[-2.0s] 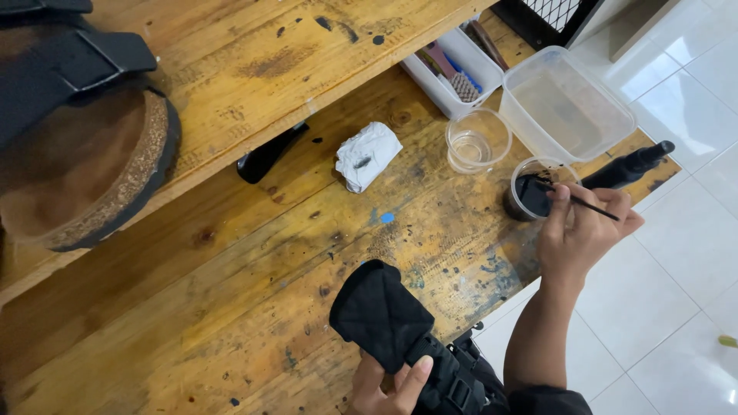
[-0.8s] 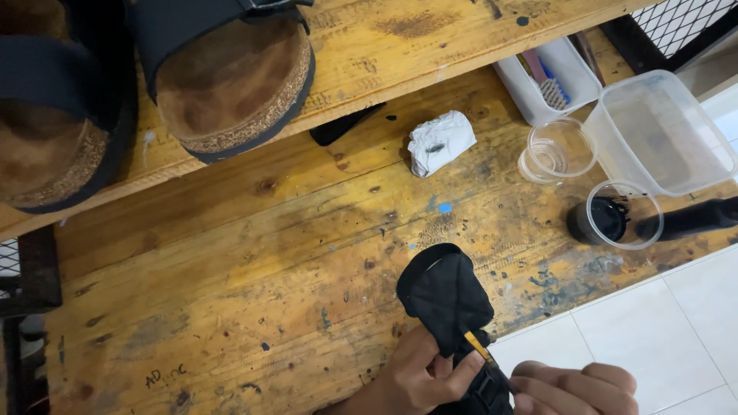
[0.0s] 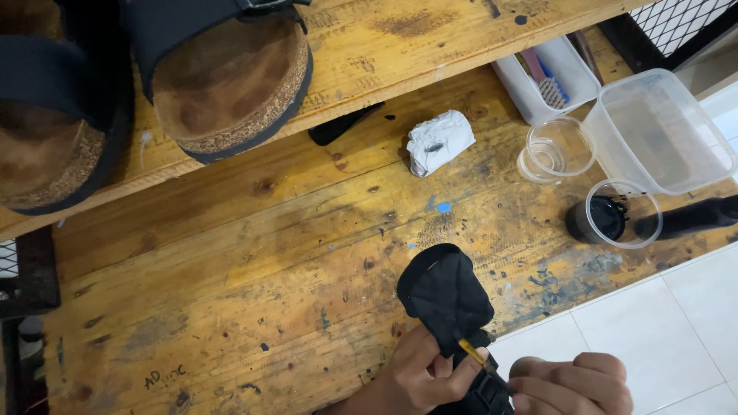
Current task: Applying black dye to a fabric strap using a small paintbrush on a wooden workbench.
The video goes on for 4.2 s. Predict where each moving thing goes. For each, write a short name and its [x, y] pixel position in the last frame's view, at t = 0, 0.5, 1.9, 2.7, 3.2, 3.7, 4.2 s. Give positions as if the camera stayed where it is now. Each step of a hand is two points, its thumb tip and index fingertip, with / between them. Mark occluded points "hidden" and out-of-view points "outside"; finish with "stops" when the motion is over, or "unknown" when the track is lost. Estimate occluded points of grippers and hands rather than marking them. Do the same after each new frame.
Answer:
small black-handled paintbrush: [507, 386] [510, 378] [510, 389] [509, 378] [509, 375] [525, 387] [543, 390]
left hand: [476, 368]/[479, 341] [472, 363]/[478, 350] [476, 370]/[485, 349] [476, 371]/[483, 358] [477, 376]/[485, 360] [478, 364]/[461, 326] [477, 372]/[488, 357]
right hand: [524, 380]/[517, 382] [529, 374]/[527, 379] [526, 361]/[523, 384] [521, 369]/[516, 380] [523, 381]/[512, 380] [541, 377]/[534, 391] [565, 414]/[532, 385]

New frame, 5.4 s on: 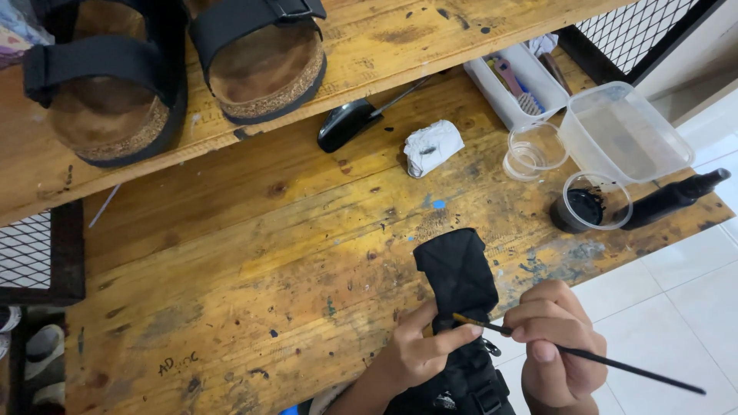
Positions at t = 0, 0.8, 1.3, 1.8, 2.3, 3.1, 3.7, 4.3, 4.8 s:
black padded fabric strap with buckle: [464, 322] [460, 322] [461, 320] [445, 309] [451, 307] [446, 299] [432, 302] [430, 299] [434, 292]
small black-handled paintbrush: [559, 348] [528, 364] [530, 370] [556, 322] [494, 300] [497, 311] [481, 340] [514, 302] [522, 290]
left hand: [465, 328]/[478, 331] [460, 329]/[475, 331] [455, 324]/[474, 327] [439, 319]/[417, 301] [454, 321]/[411, 302] [438, 312]/[405, 300] [424, 317]/[425, 316] [414, 304]/[401, 296] [427, 295]/[415, 285]
right hand: [544, 340]/[523, 338] [534, 360]/[508, 356] [533, 365]/[509, 361] [546, 333]/[548, 326] [468, 308]/[484, 306] [464, 313]/[489, 323] [458, 322]/[467, 335] [449, 322]/[507, 306] [453, 305]/[518, 302]

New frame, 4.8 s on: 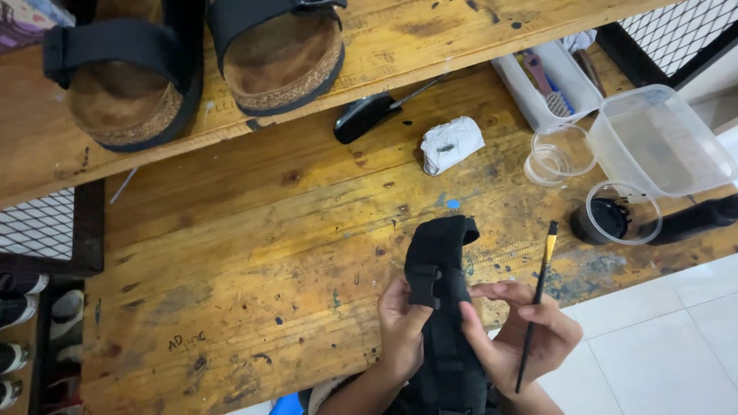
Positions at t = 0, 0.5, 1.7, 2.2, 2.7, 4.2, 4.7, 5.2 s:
black padded fabric strap with buckle: [443, 295] [446, 294] [440, 292] [443, 295] [448, 295] [433, 302] [432, 278] [411, 276]
small black-handled paintbrush: [536, 303] [536, 273] [540, 293] [537, 282] [539, 283] [581, 271] [684, 242] [657, 226]
left hand: [435, 297]/[424, 285] [433, 297]/[445, 285] [439, 302]/[426, 294] [429, 308]/[430, 301] [449, 317]/[442, 306] [452, 310]/[426, 328] [448, 290]/[429, 304] [430, 295]/[405, 298]
right hand: [461, 311]/[530, 316] [474, 290]/[535, 282] [451, 313]/[531, 309] [465, 295]/[532, 290] [465, 303]/[533, 295] [539, 296]/[578, 290] [684, 227]/[668, 225] [654, 209]/[638, 213]

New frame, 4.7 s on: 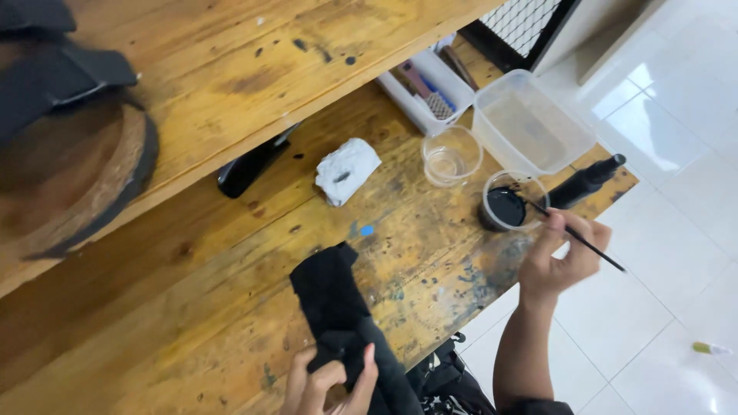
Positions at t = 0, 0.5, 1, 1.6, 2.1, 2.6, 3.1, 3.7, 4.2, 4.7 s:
black padded fabric strap with buckle: [349, 345] [336, 336] [330, 337] [333, 339] [327, 349] stops
small black-handled paintbrush: [567, 228] [544, 215] [541, 215] [492, 322] [408, 369] [399, 364] [380, 378] [374, 375] [385, 374] [549, 244]
left hand: [370, 350]/[350, 380] [360, 348]/[333, 366] [357, 348]/[332, 366] [353, 345]/[330, 380] [346, 353]/[330, 382] [348, 356]/[329, 386] [346, 356]/[328, 387] [348, 359]/[328, 391] [349, 358]/[331, 387] [345, 350]/[330, 375]
right hand: [563, 216]/[551, 214] [537, 201]/[526, 205] [532, 201]/[523, 206] [486, 325]/[484, 315] [410, 375]/[406, 366] [398, 369]/[399, 369] [377, 379]/[378, 373] [372, 379]/[374, 370] [379, 377]/[383, 370] [537, 233]/[532, 237]

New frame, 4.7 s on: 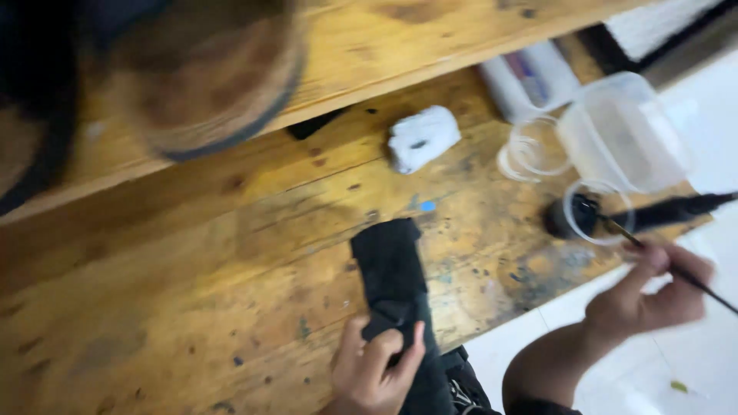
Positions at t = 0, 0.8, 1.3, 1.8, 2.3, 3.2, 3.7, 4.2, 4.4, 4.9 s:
small black-handled paintbrush: [666, 264] [636, 219] [660, 235] [510, 362] [474, 358] [460, 364] [470, 355] [644, 297] [671, 253] [636, 217]
right hand: [656, 250]/[646, 252] [616, 200]/[609, 201] [634, 215]/[628, 213] [506, 359]/[493, 351] [464, 355]/[457, 343] [449, 363]/[445, 349] [461, 359]/[457, 347] [637, 281]/[630, 287] [650, 227]/[636, 232] [613, 201]/[607, 207]

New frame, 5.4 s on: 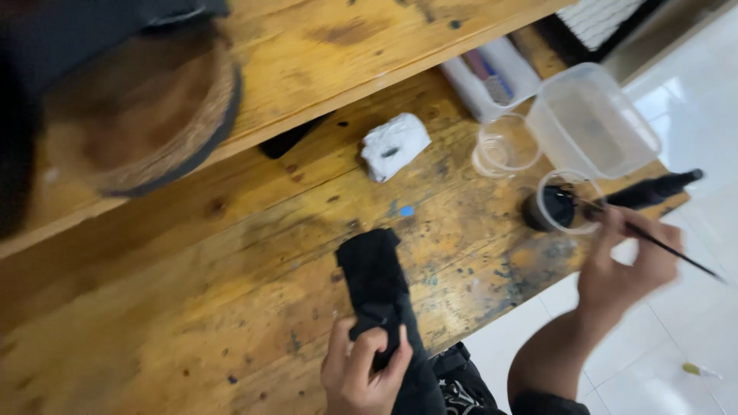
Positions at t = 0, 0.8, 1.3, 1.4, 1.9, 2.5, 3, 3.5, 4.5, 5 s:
small black-handled paintbrush: [643, 234] [471, 371] [462, 376] [457, 377] [442, 378] [438, 381] [445, 373] [437, 378] [465, 375] [650, 242]
left hand: [400, 326]/[387, 350] [393, 339]/[383, 353] [396, 339]/[388, 348] [394, 339]/[387, 349] [396, 337]/[390, 349] stops
right hand: [615, 210]/[607, 213] [459, 366]/[450, 358] [450, 370]/[444, 359] [448, 375]/[444, 361] [432, 374]/[429, 360] [430, 378]/[427, 366] [434, 374]/[430, 359] [427, 376]/[424, 363] [453, 372]/[449, 361] [622, 219]/[612, 225]

